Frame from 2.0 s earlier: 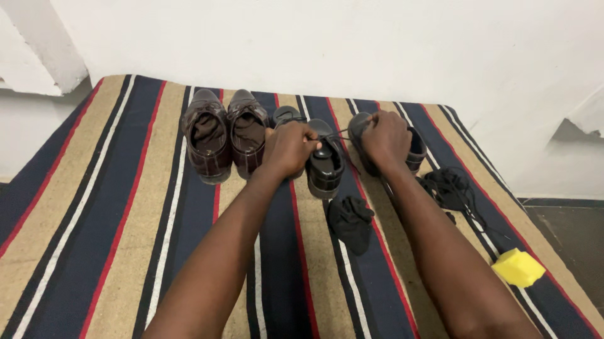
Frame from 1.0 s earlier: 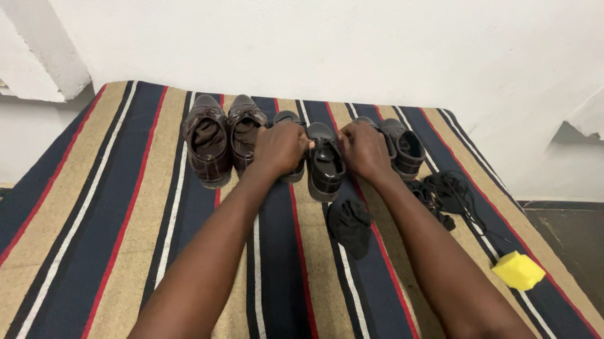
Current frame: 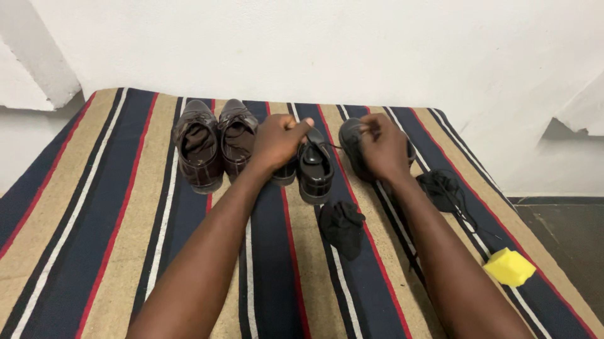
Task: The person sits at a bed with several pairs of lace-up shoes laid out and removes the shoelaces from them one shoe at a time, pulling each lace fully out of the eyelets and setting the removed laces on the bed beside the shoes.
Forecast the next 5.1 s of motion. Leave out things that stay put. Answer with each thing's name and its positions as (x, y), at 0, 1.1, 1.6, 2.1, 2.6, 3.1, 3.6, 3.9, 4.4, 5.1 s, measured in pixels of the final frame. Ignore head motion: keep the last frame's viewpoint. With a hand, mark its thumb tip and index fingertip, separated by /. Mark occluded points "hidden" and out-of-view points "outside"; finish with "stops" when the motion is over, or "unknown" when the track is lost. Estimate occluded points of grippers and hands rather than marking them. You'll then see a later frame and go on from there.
black shoelace: (331, 145) (325, 138) (361, 100) (481, 42) (330, 187) (321, 224) (358, 205) hidden hidden hidden
black sock: (342, 228) (342, 228) (342, 228) (342, 228) (342, 228) (342, 223) (354, 231) (358, 233) (353, 228) (355, 234)
left hand: (308, 118)/(297, 139) (311, 171)/(304, 167) (321, 190)/(312, 174) (321, 190)/(308, 173) (309, 176)/(304, 168) (319, 217)/(304, 210) (346, 220)/(350, 215) (343, 231)/(350, 228) (295, 180)/(302, 174) (283, 178)/(289, 175)
right hand: (365, 129)/(364, 120) (332, 127)/(338, 128) (412, 64)/(408, 61) outside (394, 149)/(394, 151) (350, 219)/(363, 184) (365, 226)/(362, 205) (354, 251)/(363, 201) (352, 235)/(349, 204) (325, 179)/(337, 163)

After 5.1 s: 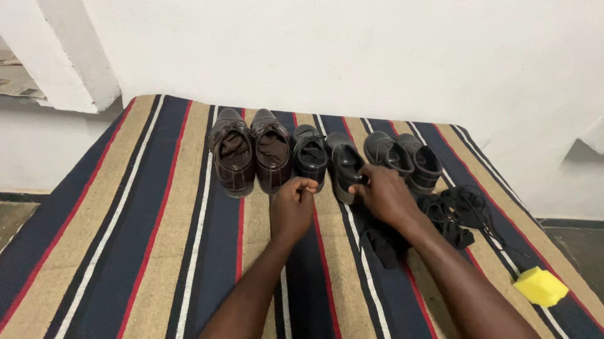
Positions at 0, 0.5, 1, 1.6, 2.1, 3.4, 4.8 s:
black leather shoe: (345, 167) (350, 156) (355, 137) stops
black leather shoe: (310, 155) (310, 155) (310, 157) (312, 170) stops
black sock: (311, 154) (311, 154) (311, 154) (315, 167) (313, 165) (349, 204) (347, 235)
left hand: (308, 187)/(313, 184) (310, 189)/(314, 185) (304, 189)/(298, 172) (312, 194)/(293, 161) (313, 194)/(296, 163) (310, 192)/(293, 163) (315, 193)/(304, 167)
right hand: (350, 190)/(361, 175) (353, 181)/(366, 165) (317, 177)/(319, 160) (319, 171)/(327, 163) (323, 171)/(328, 167) (358, 210)/(348, 194) (319, 131)/(319, 137)

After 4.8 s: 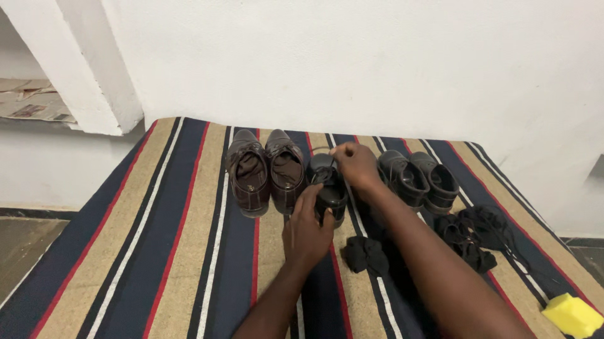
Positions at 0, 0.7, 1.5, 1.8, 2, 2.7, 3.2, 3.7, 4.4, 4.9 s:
black shoelace: (326, 162) (330, 170) (332, 171) (336, 167) (331, 173) (342, 170) (340, 174) (338, 173) (336, 173) (327, 165)
left hand: (329, 212)/(318, 186) (328, 210)/(318, 186) (323, 177)/(316, 172) (317, 162)/(318, 166) (309, 144)/(309, 152) (329, 170)/(329, 170) (329, 170)/(325, 173) (327, 168)/(331, 162) (327, 169)/(328, 162) (314, 133)/(313, 131)
right hand: (332, 150)/(332, 156) (334, 154)/(337, 145) (334, 174)/(336, 170) (355, 157)/(343, 160) (379, 147)/(362, 153) (345, 172)/(339, 169) (343, 173)/(348, 171) (342, 172)/(346, 173) (341, 172)/(338, 169) (345, 172)/(348, 176)

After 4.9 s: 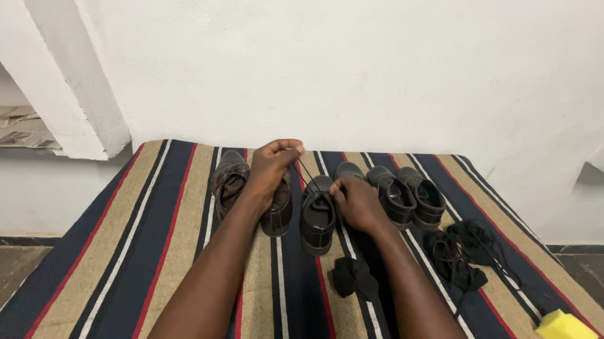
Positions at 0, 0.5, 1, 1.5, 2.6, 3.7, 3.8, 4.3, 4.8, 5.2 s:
black shoelace: (312, 185) (319, 196) (302, 185) (333, 188) (323, 194) (326, 201) (327, 201) (324, 198) (336, 192) (323, 193)
left hand: (300, 152)/(299, 149) (299, 188)/(277, 195) (237, 121)/(248, 150) (322, 189)/(322, 191) (313, 187)/(316, 182) (324, 192)/(312, 198) (326, 191)/(310, 200) (322, 188)/(311, 195) (327, 188)/(314, 194) (303, 154)/(305, 176)
right hand: (334, 190)/(337, 193) (359, 166)/(357, 164) (365, 156)/(371, 184) (359, 159)/(364, 173) (331, 194)/(325, 187) (334, 191)/(339, 188) (336, 187)/(340, 184) (331, 186)/(336, 192) (376, 143)/(375, 162) (368, 161)/(368, 172)

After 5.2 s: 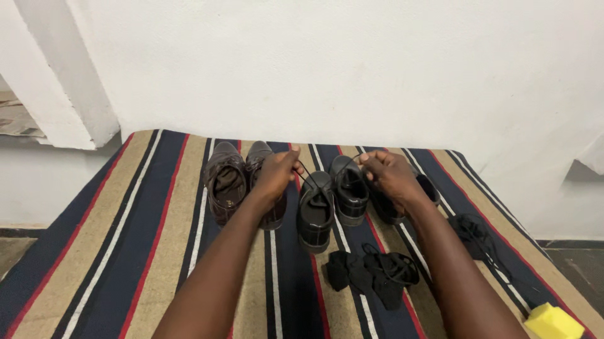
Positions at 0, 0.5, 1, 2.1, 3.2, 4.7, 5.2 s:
black shoelace: (318, 186) (308, 182) (298, 177) (278, 160) (305, 191) (317, 193) (326, 197)
left hand: (298, 147)/(300, 169) (293, 152)/(289, 168) (266, 117)/(268, 141) (250, 117)/(262, 130) (287, 195)/(295, 213) (322, 218)/(314, 203) (351, 233)/(356, 227)
right hand: (363, 154)/(363, 166) (382, 149)/(375, 150) (395, 144)/(387, 148) (323, 194)/(332, 189) (330, 187)/(320, 180) (338, 148)/(332, 148) (343, 143)/(336, 136)

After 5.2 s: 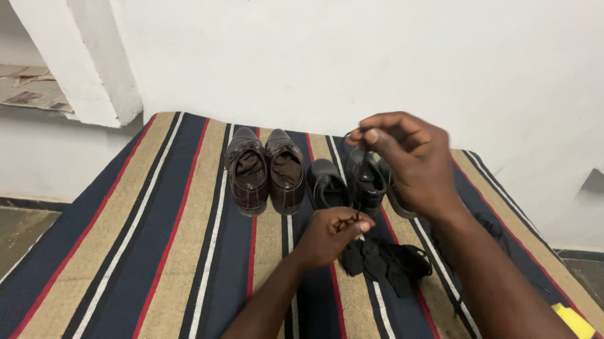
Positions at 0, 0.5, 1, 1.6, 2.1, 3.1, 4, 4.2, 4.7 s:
black shoelace: (412, 258) (412, 258) (412, 258) (402, 257) (394, 256) hidden hidden hidden hidden
black shoelace: (359, 179) (353, 248) (332, 258) (352, 285) (352, 285) (352, 285) (352, 285) hidden hidden
black sock: (403, 267) (403, 267) (403, 267) (398, 259) (401, 267) (399, 248) (395, 247) (393, 248) (388, 251)
black sock: (361, 258) (361, 258) (361, 258) (361, 258) (365, 264) (366, 272) (365, 261) (371, 259) (364, 251)
left hand: (366, 223)/(370, 219) (359, 244)/(363, 244) (329, 198)/(328, 214) (328, 202)/(323, 216) (359, 291)/(352, 250) (373, 275)/(337, 247) (370, 251)/(346, 226) (381, 280)/(363, 225) (357, 268)/(360, 243)
right hand: (369, 132)/(361, 126) (375, 223)/(368, 215) (337, 280)/(332, 251) (381, 265)/(374, 234) (392, 262)/(392, 241) (389, 255)/(391, 227) (388, 251)/(395, 232) (387, 251)/(395, 236) (381, 254)/(380, 234)

